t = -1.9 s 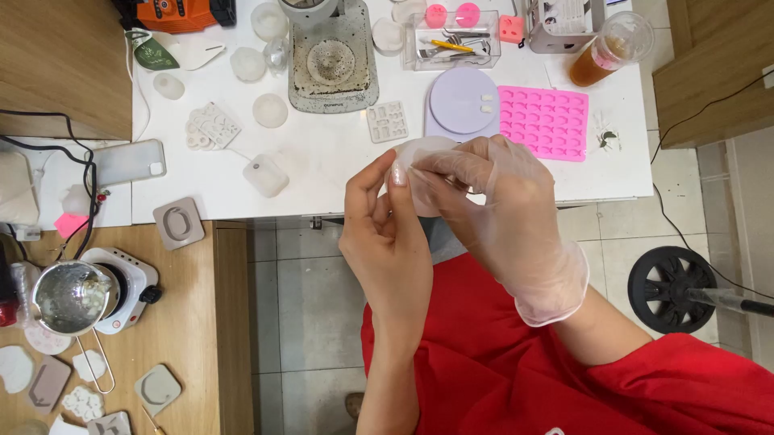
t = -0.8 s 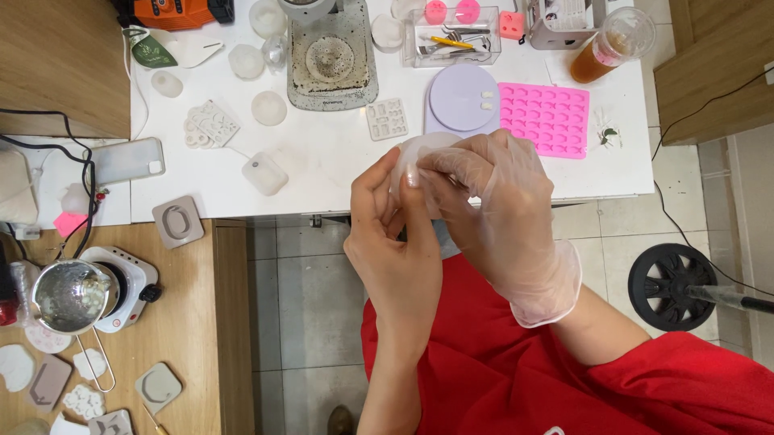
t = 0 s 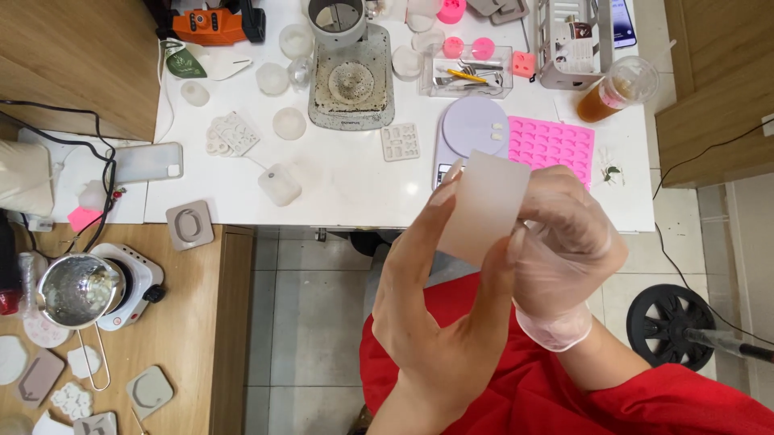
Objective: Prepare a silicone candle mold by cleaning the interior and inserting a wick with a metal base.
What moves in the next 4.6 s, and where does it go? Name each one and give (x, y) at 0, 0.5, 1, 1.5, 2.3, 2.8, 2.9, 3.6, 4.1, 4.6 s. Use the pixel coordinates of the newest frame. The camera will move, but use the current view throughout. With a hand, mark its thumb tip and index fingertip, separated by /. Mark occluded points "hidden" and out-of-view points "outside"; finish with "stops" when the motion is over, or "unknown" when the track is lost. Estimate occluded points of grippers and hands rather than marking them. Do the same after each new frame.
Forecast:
translucent round silicone mold: (484, 208) (553, 196) (514, 178) (536, 185) (551, 195) (534, 199) (497, 187) (484, 193) (484, 203) (490, 229)
wick with round metal base: hidden hidden hidden hidden hidden hidden hidden (505, 199) (499, 208) (519, 228)
left hand: (513, 240)/(444, 199) (573, 236)/(523, 181) (537, 227)/(504, 180) (556, 220)/(512, 189) (573, 221)/(540, 197) (546, 228)/(508, 194) (497, 216)/(463, 178) (477, 202)/(462, 159) (463, 204)/(459, 167) (468, 217)/(475, 192)
right hand: (493, 226)/(505, 212) (536, 215)/(556, 207) (515, 199)/(531, 183) (520, 212)/(546, 195) (534, 214)/(558, 197) (520, 215)/(545, 197) (525, 228)/(532, 201) (499, 185)/(481, 144) (502, 196)/(485, 152) (514, 203)/(498, 178)

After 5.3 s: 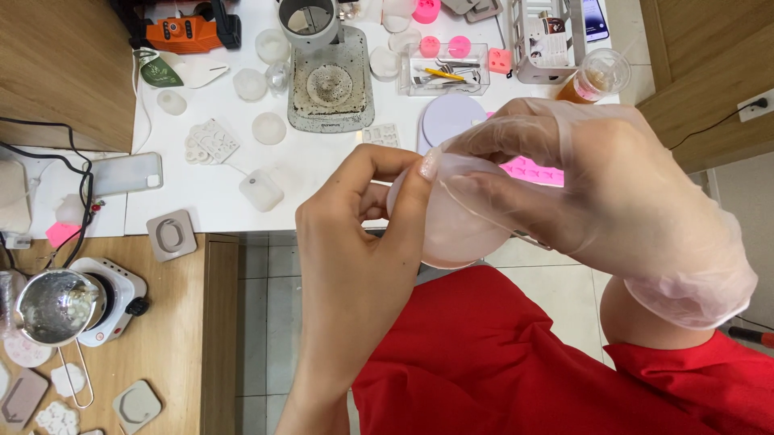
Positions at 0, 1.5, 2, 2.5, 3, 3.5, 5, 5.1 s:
translucent round silicone mold: (452, 213) (448, 194) (449, 197) (453, 199) (457, 199) (455, 188) (336, 274) (337, 277)
wick with round metal base: (479, 217) hidden hidden hidden hidden hidden (352, 262) (344, 264)
left hand: (429, 172)/(428, 178) (436, 167)/(425, 158) (432, 168)/(424, 162) (434, 173)/(426, 158) (442, 173)/(434, 158) (465, 187)/(442, 173) (317, 266)/(323, 264) (315, 267)/(324, 265)
right hand: (464, 185)/(450, 164) (450, 170)/(458, 159) (454, 178)/(462, 170) (459, 180)/(464, 171) (460, 179)/(465, 175) (466, 183)/(480, 180) (495, 75)/(494, 70) (480, 80)/(478, 74)

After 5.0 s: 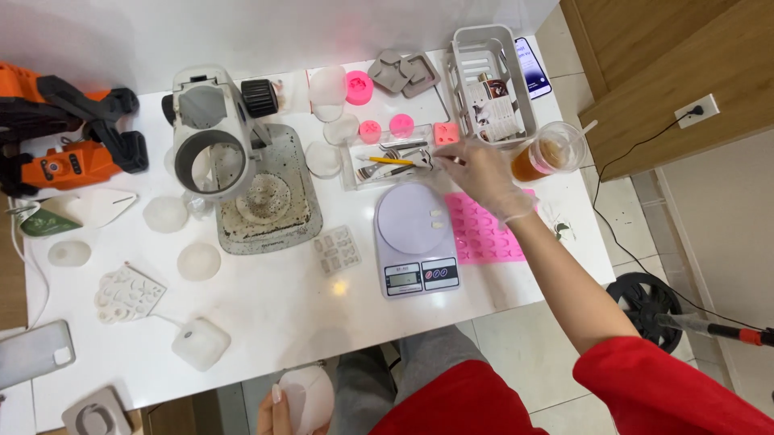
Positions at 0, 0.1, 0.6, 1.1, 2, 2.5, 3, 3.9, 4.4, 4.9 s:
translucent round silicone mold: (306, 399) (308, 394) (319, 372) (304, 385) (319, 385) (324, 380) (404, 429) outside outside outside
wick with round metal base: (322, 377) (314, 375) (333, 353) (335, 359) (339, 373) (347, 364) (454, 430) outside outside outside
dark-handled precision screwdriver: (404, 146) (404, 146) (404, 146) (399, 146) (389, 145) (424, 164) outside outside outside outside
yellow-handled craft tool: (391, 161) (391, 161) (391, 161) (391, 161) (388, 166) (395, 182) stops
left hand: (280, 398)/(289, 390) (280, 390)/(291, 381) (291, 362)/(312, 350) (289, 378)/(301, 365) (291, 376)/(308, 361) (295, 371)/(311, 353) (367, 424)/(387, 366) outside outside outside
right hand: (441, 162)/(439, 154) (425, 163)/(421, 155) (416, 151)/(420, 143) (387, 171)/(394, 161) (388, 154)/(385, 152) (421, 154)/(402, 147) outside/(612, 405) outside outside outside

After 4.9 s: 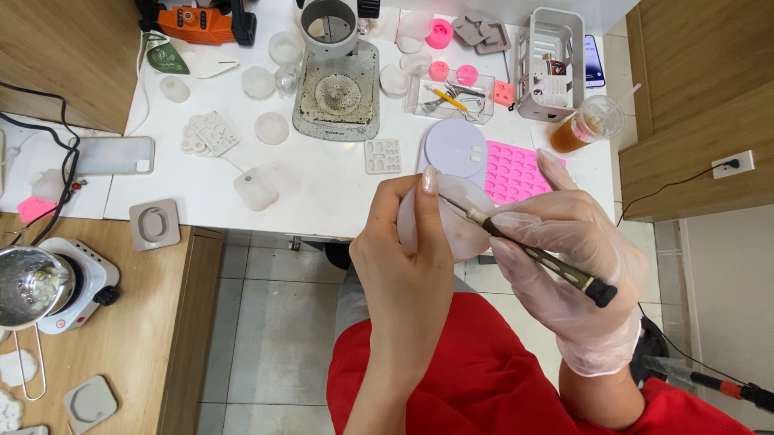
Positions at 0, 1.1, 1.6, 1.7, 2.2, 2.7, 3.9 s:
translucent round silicone mold: (447, 219) (553, 305) (564, 257) (564, 238) (602, 233) (602, 232) (534, 208)
dark-handled precision screwdriver: (527, 249) (576, 348) (586, 286) (589, 278) hidden hidden (572, 239)
left hand: (429, 186)/(437, 192) (586, 306)/(527, 288) (596, 271)/(547, 240) (589, 247)/(560, 215) (620, 250)/(596, 216) (618, 252)/(607, 222) (510, 196)/(499, 172)
right hand: (489, 245)/(511, 233) (549, 334)/(564, 358) (540, 267)/(591, 254) (547, 260)/(584, 246) (555, 260)/(605, 241) (563, 256)/(605, 241) (528, 232)/(571, 210)

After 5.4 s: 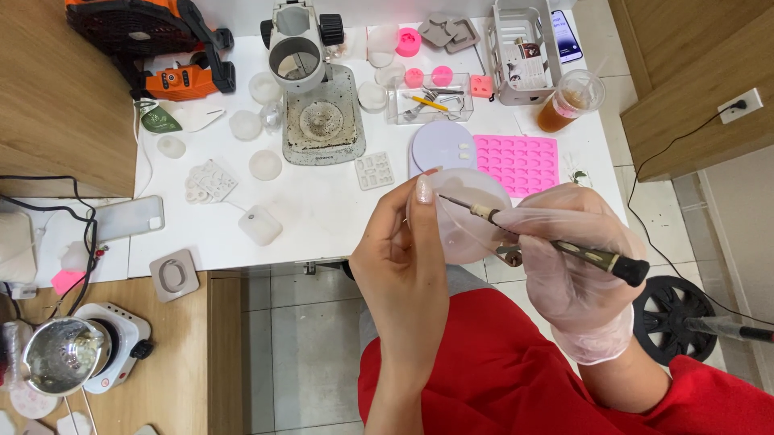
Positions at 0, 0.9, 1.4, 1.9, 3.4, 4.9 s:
translucent round silicone mold: (462, 215) (462, 216) (461, 217) (461, 220) (420, 211) (438, 212)
wick with round metal base: (474, 237) (474, 234) (473, 236) (472, 239) (435, 229) (443, 225)
dark-handled precision screwdriver: (544, 238) (540, 242) (537, 238) (535, 246) (536, 235) (495, 232)
left hand: (430, 197)/(439, 178) (434, 199)/(441, 177) (432, 197)/(439, 177) (432, 198)/(442, 179) (398, 211)/(384, 182) (406, 199)/(410, 182)
right hand: (521, 232)/(523, 225) (516, 231)/(515, 222) (514, 231)/(514, 224) (509, 233)/(510, 232) (513, 243)/(520, 203) (472, 243)/(470, 207)

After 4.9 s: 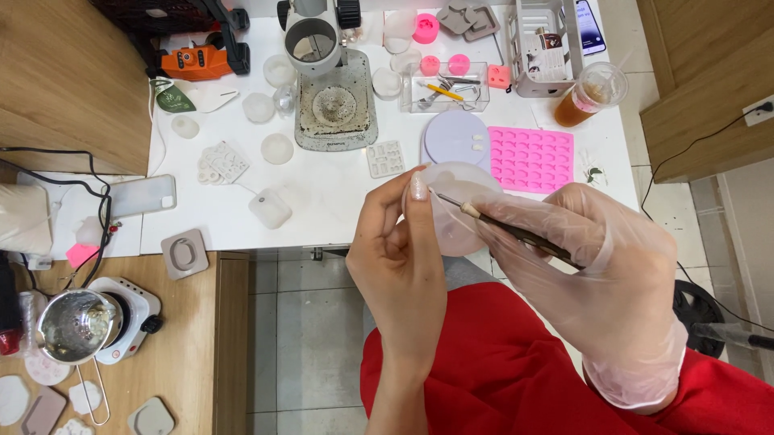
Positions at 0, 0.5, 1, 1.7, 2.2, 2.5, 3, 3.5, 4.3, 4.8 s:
translucent round silicone mold: (455, 208) (454, 208) (452, 208) (442, 181) (448, 182) (451, 185) (443, 186) (451, 188) stops
wick with round metal base: (460, 221) (457, 220) (456, 220) hidden hidden hidden (459, 206) stops
dark-handled precision screwdriver: (514, 231) (513, 229) (514, 232) (480, 203) (488, 193) (484, 192) (515, 191) (498, 214) stops
left hand: (422, 192)/(427, 175) (421, 191)/(426, 176) (419, 191)/(424, 176) (414, 197)/(400, 160) (417, 193)/(408, 157) (417, 196)/(411, 161) (408, 189)/(397, 156) (416, 187)/(406, 152) stops
right hand: (489, 241)/(489, 204) (488, 238)/(493, 206) (493, 247)/(494, 214) (431, 202)/(437, 179) (434, 196)/(432, 179) (430, 194)/(434, 176) (510, 193)/(500, 173) (477, 218)/(482, 189) (472, 216)/(474, 191) (476, 219)/(475, 192)

